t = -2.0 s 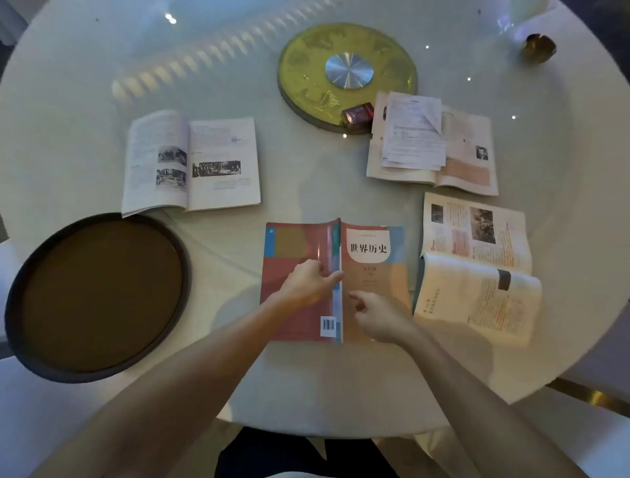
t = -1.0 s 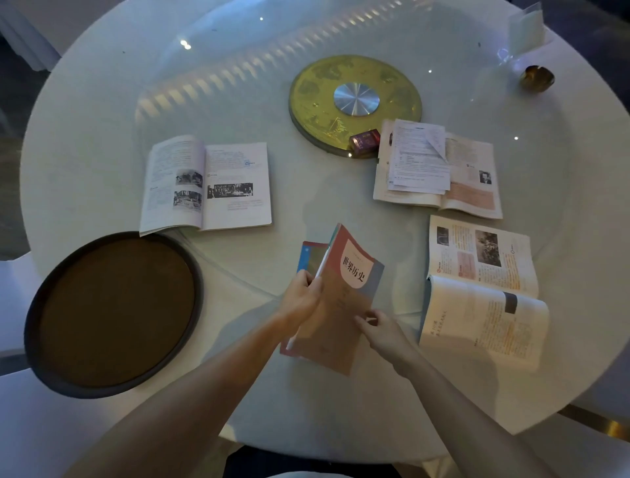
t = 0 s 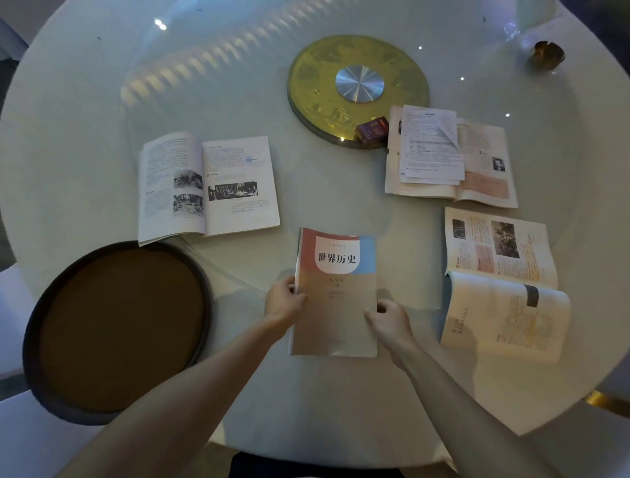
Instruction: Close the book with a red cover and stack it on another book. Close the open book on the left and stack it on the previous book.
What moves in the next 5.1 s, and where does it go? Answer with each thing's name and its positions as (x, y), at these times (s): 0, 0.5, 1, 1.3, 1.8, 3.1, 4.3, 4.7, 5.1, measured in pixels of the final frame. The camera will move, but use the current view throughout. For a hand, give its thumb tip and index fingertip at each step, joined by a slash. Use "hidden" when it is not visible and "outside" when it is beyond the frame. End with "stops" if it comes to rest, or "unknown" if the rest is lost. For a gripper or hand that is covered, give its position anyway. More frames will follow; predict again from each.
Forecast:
red and tan world history book: (335, 294) (339, 274) (334, 281) (334, 281) (334, 281) (334, 281) hidden hidden hidden
Chinese history book with yellow battle scene cover: (207, 187) (207, 187) (207, 187) (207, 187) (214, 179) (237, 198) (340, 271) stops
left hand: (300, 299)/(307, 285) (301, 271)/(305, 260) (262, 239)/(246, 241) (188, 218)/(185, 227) (195, 204)/(193, 209) (214, 213)/(221, 203) (300, 287)/(299, 279) (298, 293)/(298, 286) (358, 278)/(348, 255)
right hand: (366, 311)/(365, 320) (375, 291)/(379, 296) (342, 256)/(350, 248) (274, 217)/(288, 208) (267, 214)/(274, 218) (272, 219)/(273, 229) (380, 290)/(377, 286) (377, 303)/(375, 290) (401, 298)/(408, 286)

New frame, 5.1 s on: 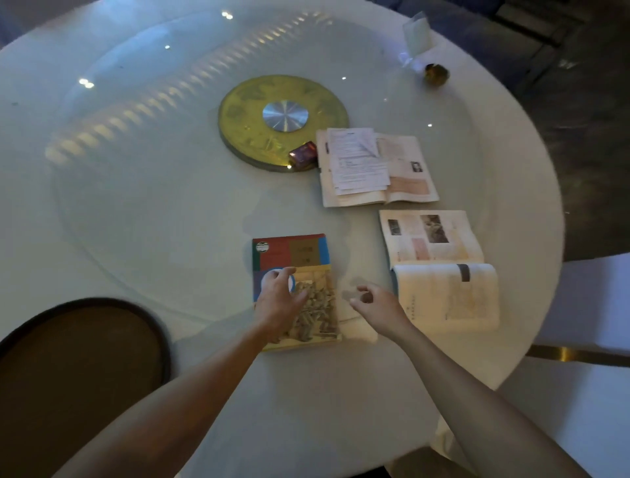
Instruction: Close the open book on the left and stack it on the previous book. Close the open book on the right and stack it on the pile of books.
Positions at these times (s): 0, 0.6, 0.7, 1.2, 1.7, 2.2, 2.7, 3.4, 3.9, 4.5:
Chinese history book with horse chariot cover: (440, 267) (420, 270) (417, 272) (420, 282) (419, 275) (414, 270) (414, 284) (365, 275) (304, 288) (295, 290)
left hand: (311, 288)/(299, 269) (417, 280)/(400, 274) (419, 284)/(408, 282) (411, 285)/(401, 288) (405, 251)/(406, 259) (421, 288)/(416, 302) (429, 296)/(422, 300) (341, 270)/(339, 265) (270, 294)/(265, 289) (266, 291)/(254, 280)
right hand: (353, 298)/(359, 287) (495, 289)/(499, 285) (499, 293)/(502, 291) (503, 288)/(505, 289) (502, 261)/(490, 267) (462, 252)/(459, 239) (449, 259)/(449, 253) (400, 274)/(395, 278) (337, 287)/(337, 288) (330, 284)/(330, 288)

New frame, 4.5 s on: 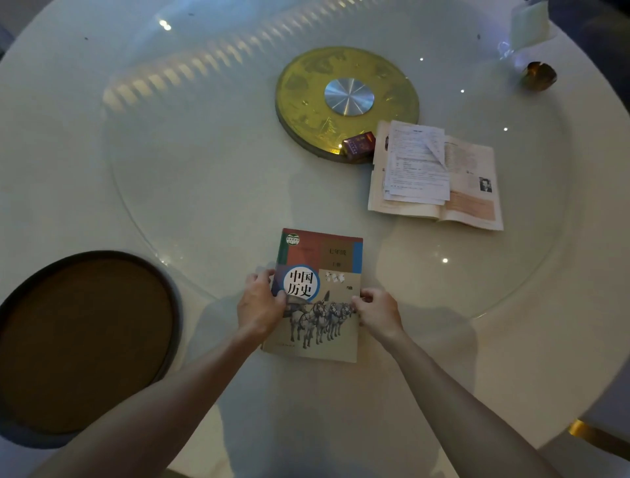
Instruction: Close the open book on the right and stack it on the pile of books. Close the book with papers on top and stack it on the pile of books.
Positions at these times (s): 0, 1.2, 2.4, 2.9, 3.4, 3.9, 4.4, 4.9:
Chinese history book with horse chariot cover: (315, 295) (330, 287) stops
world history book with ship cover and loose papers: (437, 177) (435, 180) (450, 239) (464, 249) (451, 255) (445, 252) stops
left hand: (285, 289)/(276, 273) (391, 189)/(378, 189) (429, 232)/(429, 224) (478, 273)/(474, 265) (453, 263)/(433, 244) (416, 245)/(415, 238) (421, 236)/(416, 229) (435, 241)/(427, 235)
right hand: (354, 297)/(352, 300) (479, 213)/(499, 215) (476, 290)/(479, 279) (498, 289)/(489, 287) (494, 276)/(480, 283) (487, 269)/(474, 269) (492, 253)/(482, 258) (487, 254)/(475, 245)

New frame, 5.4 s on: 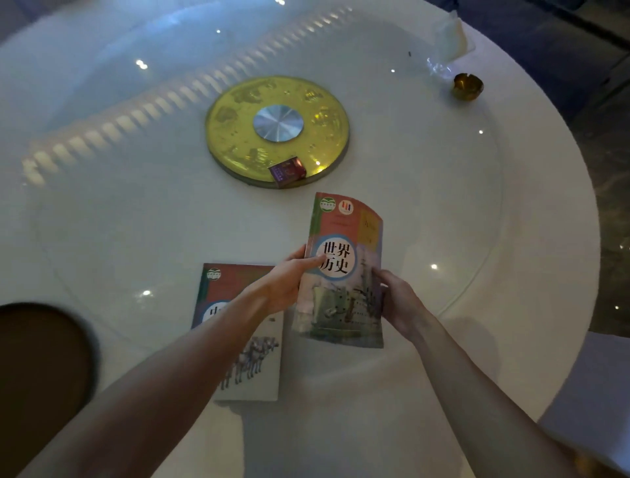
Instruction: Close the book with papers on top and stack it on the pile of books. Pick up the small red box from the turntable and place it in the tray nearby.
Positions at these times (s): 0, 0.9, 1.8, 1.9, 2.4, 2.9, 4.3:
world history book with ship cover and loose papers: (343, 272) (233, 332) (233, 326) (237, 318) (244, 278) stops
small red box: (287, 172) (287, 172) (287, 172) (287, 172) (287, 172) (287, 172) (15, 352)
left hand: (326, 260)/(330, 248) (196, 323)/(197, 316) (203, 324)/(209, 316) (207, 315)/(213, 308) (218, 238)/(208, 237) (270, 170)/(264, 160) outside
right hand: (371, 268)/(356, 274) (277, 329)/(280, 327) (281, 326)/(279, 336) (282, 315)/(286, 319) (302, 245)/(304, 253) (296, 183)/(302, 179) (13, 356)/(20, 344)

